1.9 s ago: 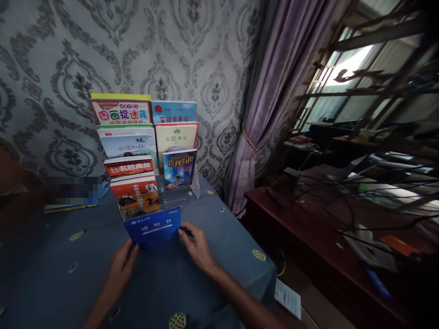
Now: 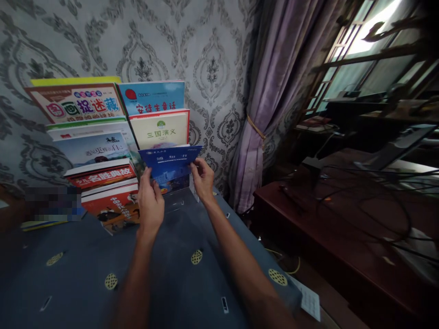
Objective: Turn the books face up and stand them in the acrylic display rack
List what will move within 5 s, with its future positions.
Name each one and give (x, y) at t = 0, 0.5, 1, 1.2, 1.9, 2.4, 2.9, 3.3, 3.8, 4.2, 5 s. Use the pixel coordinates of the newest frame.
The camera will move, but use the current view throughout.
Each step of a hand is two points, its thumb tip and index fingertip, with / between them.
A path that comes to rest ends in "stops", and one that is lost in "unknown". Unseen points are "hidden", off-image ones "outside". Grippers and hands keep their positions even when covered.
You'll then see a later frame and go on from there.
left hand: (154, 181)/(152, 167) (158, 185)/(156, 170) (159, 185)/(156, 168) (161, 186)/(156, 169) (164, 188)/(157, 173) (164, 188)/(157, 175) (164, 188)/(150, 172) stops
right hand: (191, 163)/(188, 162) (190, 169)/(187, 170) (190, 173)/(188, 174) (190, 174)/(188, 172) (189, 175)/(187, 167) (190, 175)/(186, 167) (190, 175)/(186, 167) (190, 175)/(184, 169) (188, 174)/(186, 166) (187, 172)/(184, 164) (189, 174)/(182, 167)

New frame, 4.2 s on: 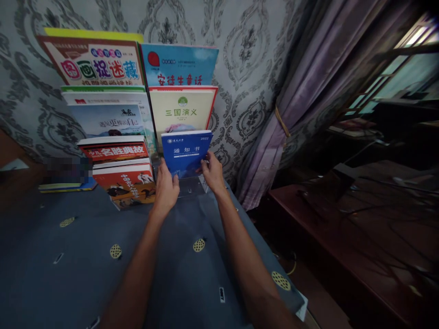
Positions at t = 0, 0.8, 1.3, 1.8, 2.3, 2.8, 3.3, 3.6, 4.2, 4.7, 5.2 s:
blue book with Earth cover and black back: (66, 174) (66, 174) (66, 174) (66, 174) (62, 177) (66, 175) (60, 181) (56, 203) (84, 256) (94, 262) (92, 268)
left hand: (175, 175)/(164, 155) (174, 176)/(162, 156) (166, 222)/(174, 200) (88, 216)/(96, 212) (82, 181)/(71, 172) (83, 181)/(75, 182) (71, 189)/(77, 187) (81, 206)/(84, 211) (67, 233)/(70, 225) (78, 251)/(94, 239) (80, 244)/(92, 230)
right hand: (201, 159)/(199, 151) (202, 162)/(196, 154) (210, 149)/(209, 155) (102, 244)/(116, 257) (70, 289)/(79, 297) (69, 290)/(77, 299) (69, 290)/(79, 297) (70, 286)/(79, 294) (57, 297)/(66, 298) (73, 285)/(75, 281) (92, 274)/(106, 242)

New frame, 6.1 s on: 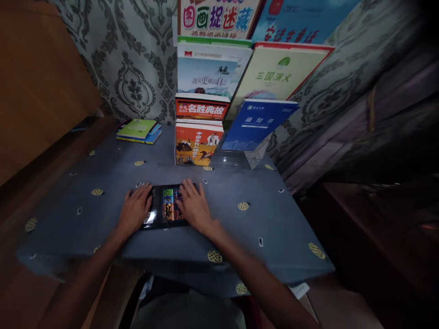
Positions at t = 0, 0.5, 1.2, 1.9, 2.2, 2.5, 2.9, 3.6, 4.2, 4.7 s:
blue book with Earth cover and black back: (167, 206) (168, 206) (170, 205) (169, 205) (172, 198) (170, 187) (174, 200) (174, 201) (175, 200) (174, 214)
left hand: (150, 196)/(153, 186) (150, 196)/(152, 186) (159, 209)/(154, 192) (154, 228)/(155, 211) (149, 214)/(148, 210) (146, 171)/(141, 181) (157, 179)/(155, 181) (159, 194)/(162, 182) (158, 192)/(157, 181) (153, 229)/(148, 229)
right hand: (175, 200)/(176, 187) (176, 201)/(181, 186) (184, 202)/(186, 187) (190, 226)/(190, 199) (195, 207)/(191, 194) (196, 184)/(192, 182) (198, 194)/(198, 188) (164, 196)/(167, 183) (194, 209)/(196, 195) (189, 193)/(179, 188)

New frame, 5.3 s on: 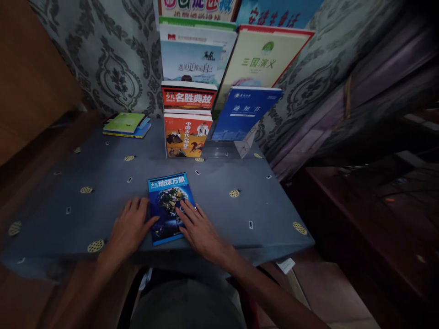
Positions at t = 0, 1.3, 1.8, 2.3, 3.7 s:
blue book with Earth cover and black back: (171, 207) (178, 181) (182, 185) (180, 186) (181, 196)
left hand: (156, 214)/(151, 204) (158, 160)/(163, 166) (166, 165)/(170, 167) (165, 165)/(167, 166) (169, 176)/(172, 168)
right hand: (179, 227)/(174, 210) (199, 159)/(184, 165) (199, 163)/(189, 165) (195, 165)/(188, 168) (186, 174)/(184, 165)

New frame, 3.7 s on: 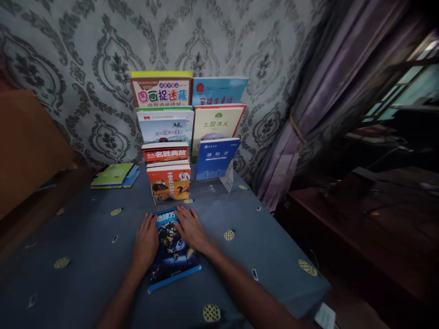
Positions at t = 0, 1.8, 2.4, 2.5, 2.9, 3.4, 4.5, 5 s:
blue book with Earth cover and black back: (171, 249) (170, 244) (179, 228) (181, 229) (178, 236) (187, 244) (187, 238) (184, 238)
left hand: (156, 225)/(159, 216) (152, 223)/(158, 224) (150, 212)/(157, 224) unknown
right hand: (173, 221)/(172, 210) (178, 236)/(184, 212) (201, 222)/(193, 214) (203, 225)/(196, 220) (209, 234)/(200, 238) (213, 170)/(207, 167) (210, 217)/(192, 223) (204, 235)/(196, 238)

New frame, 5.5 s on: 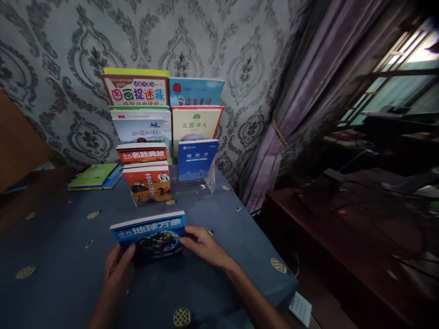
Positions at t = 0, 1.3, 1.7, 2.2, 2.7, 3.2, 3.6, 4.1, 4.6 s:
dark blue booklet with white lettering: (196, 161) (194, 160) (198, 160) (196, 160) (197, 161) (196, 173) stops
blue book with Earth cover and black back: (154, 240) (148, 244) (156, 237) (155, 240) (167, 229) (188, 156) (192, 147) (199, 149) (195, 148)
left hand: (135, 242)/(137, 231) (135, 249)/(131, 238) (137, 240)/(139, 231) (134, 243)/(140, 234) (149, 229)/(152, 220) (177, 160)/(174, 152) (186, 148)/(183, 142) (190, 149)/(187, 146) (186, 153)/(186, 145)
right hand: (177, 241)/(171, 242) (196, 189)/(195, 177) (199, 180)/(202, 167) (194, 176)/(192, 170) (200, 166)/(196, 165) (223, 152)/(203, 156) (207, 164)/(204, 157) (212, 164)/(208, 160) (212, 164)/(208, 158)

